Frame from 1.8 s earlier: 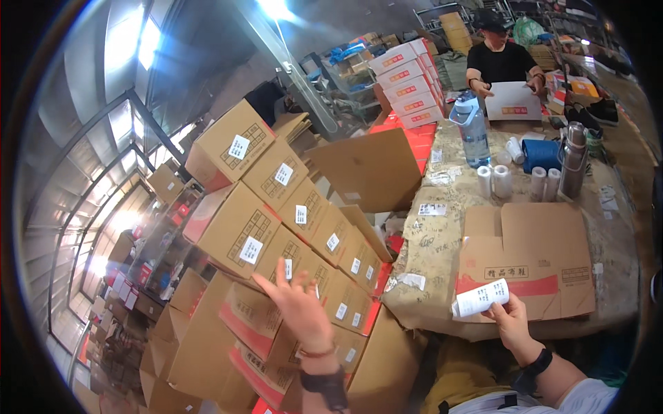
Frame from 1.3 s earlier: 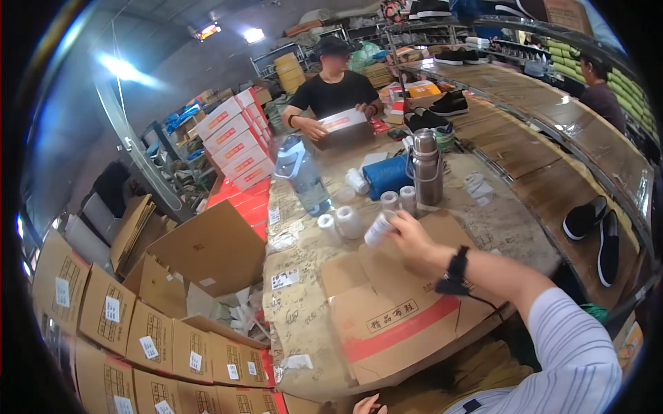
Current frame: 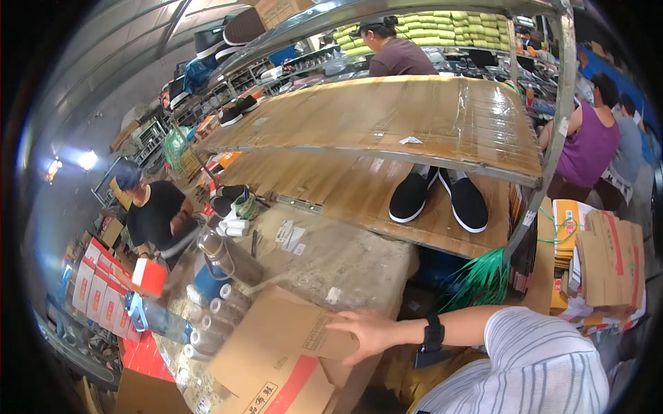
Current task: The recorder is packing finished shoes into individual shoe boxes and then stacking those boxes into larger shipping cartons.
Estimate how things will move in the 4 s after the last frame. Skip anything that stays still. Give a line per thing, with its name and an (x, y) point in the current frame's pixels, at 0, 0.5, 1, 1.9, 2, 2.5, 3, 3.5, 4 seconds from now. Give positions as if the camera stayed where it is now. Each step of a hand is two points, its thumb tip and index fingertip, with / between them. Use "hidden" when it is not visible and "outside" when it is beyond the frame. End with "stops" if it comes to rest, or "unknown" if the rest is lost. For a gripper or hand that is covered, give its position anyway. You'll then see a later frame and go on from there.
brown shoe box with red stripe: (285, 357) (273, 358) (267, 369) (279, 363) (280, 362) (286, 370) (251, 371) (246, 399) (244, 373)
pair of black shoes with zigzag soles: (439, 197) (439, 197) (439, 197) (431, 194) (430, 190) (375, 223) (349, 291) (245, 337) (273, 375)
left hand: outside (237, 401)/(196, 395) (245, 403)/(209, 395) (268, 393)/(243, 381) (270, 392)/(244, 381) (269, 397)/(248, 390) (322, 382)/(300, 371) (283, 402)/(282, 391) (253, 407)/(216, 405)
right hand: (347, 357)/(329, 321) (262, 375)/(250, 362) (269, 317)/(261, 309) (421, 183)/(423, 171) (447, 184)/(447, 171) (380, 199)/(366, 208) (366, 297)/(350, 301) (266, 344)/(262, 337) (275, 315)/(273, 309)

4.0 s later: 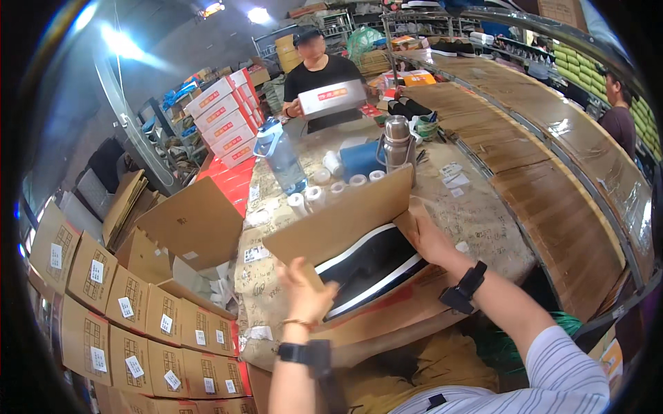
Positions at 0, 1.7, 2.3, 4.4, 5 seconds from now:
brown shoe box with red stripe: (352, 248) outside outside hidden hidden
orange, white and red shoe box: (331, 99) (331, 99) (473, 173) (375, 254) (378, 251)
left hand: (321, 282)/(291, 256) outside unknown
right hand: (416, 224)/(416, 218) (385, 326)/(359, 282) (485, 189)/(508, 171) (428, 294)/(420, 262) (406, 297)/(406, 280)

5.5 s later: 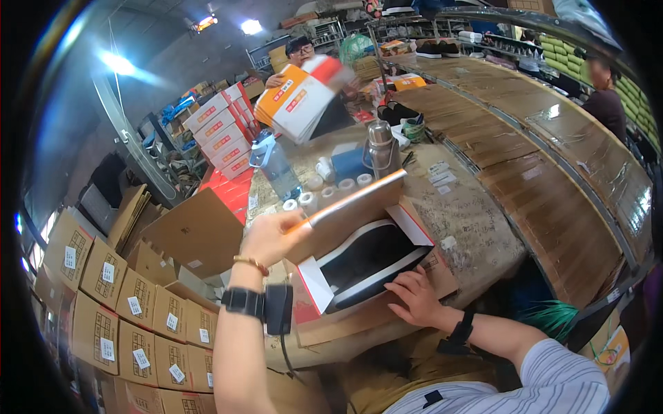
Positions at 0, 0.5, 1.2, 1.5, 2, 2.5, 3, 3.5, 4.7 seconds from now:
orange, white and red shoe box: (360, 252) (347, 251) (337, 251) (337, 251) (338, 241) (342, 155) (349, 61) (353, 133) (353, 133)
pair of black shoes with thick white rims: (371, 264) (360, 264) (424, 235) (469, 246) (477, 234) stops
left hand: (302, 232)/(303, 213) (391, 297)/(379, 279) (350, 277)/(337, 265) (396, 264)/(388, 240) (349, 290)/(343, 291) (324, 225)/(333, 222) (348, 274)/(328, 254) (350, 281)/(334, 265) (342, 281)/(328, 265)
right hand: (394, 302)/(391, 286) (359, 252)/(347, 247) (452, 240)/(430, 249) (461, 235)/(447, 225) (469, 249)/(475, 215) (408, 214)/(406, 178) (381, 87)/(386, 83) (390, 180)/(384, 169) (449, 314)/(452, 309)

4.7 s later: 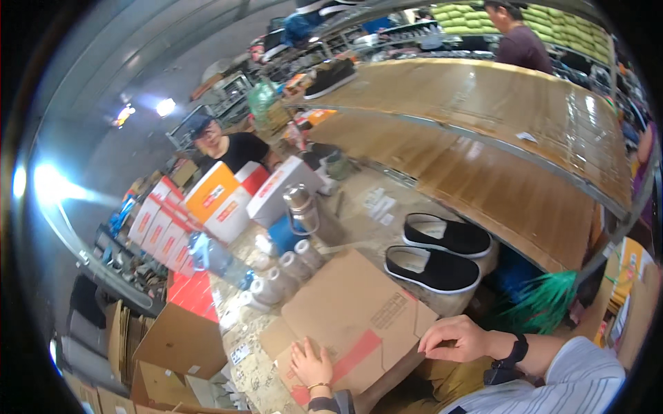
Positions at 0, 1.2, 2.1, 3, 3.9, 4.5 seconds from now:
orange, white and red shoe box: (282, 190) (270, 231) (308, 355) (320, 315) (330, 321) (313, 325)
left hand: (324, 350)/(305, 340) (327, 347)/(302, 340) (348, 370)/(309, 356) (306, 351)/(280, 353) (355, 356)/(346, 347) (370, 344)/(358, 330)
right hand: (430, 360)/(431, 354) (332, 237)/(318, 211) (309, 300)/(278, 297) (374, 249)/(368, 225) (447, 274)/(456, 250) (449, 251)/(432, 254)

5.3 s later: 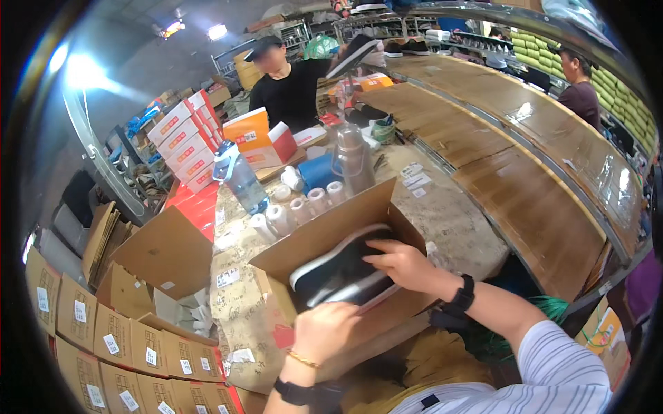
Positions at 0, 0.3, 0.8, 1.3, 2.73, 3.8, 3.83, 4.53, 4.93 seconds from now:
orange, white and red shoe box: (331, 264) (335, 261) (330, 263) (357, 278) (307, 388) hidden hidden outside hidden
left hand: (352, 314)/(351, 309) (287, 283)/(252, 269) (298, 290)/(272, 269) (281, 300)/(285, 294) outside unknown
right hand: (382, 259)/(370, 249) (397, 224)/(395, 212) (388, 249)/(383, 219) (407, 198)/(405, 180) (374, 397)/(329, 319) outside outside outside (298, 369)/(287, 364)

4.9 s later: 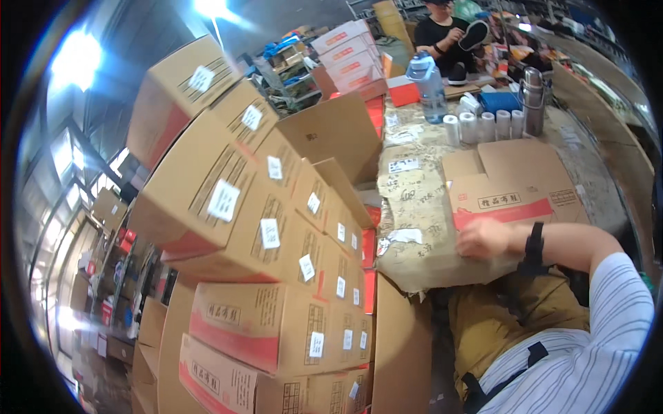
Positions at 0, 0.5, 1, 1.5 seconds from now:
left hand: outside outside (122, 32)/(112, 42) (89, 115)/(92, 128)
right hand: (470, 258)/(460, 251) (506, 224)/(493, 210) (510, 231)/(497, 219) (488, 222)/(477, 203)

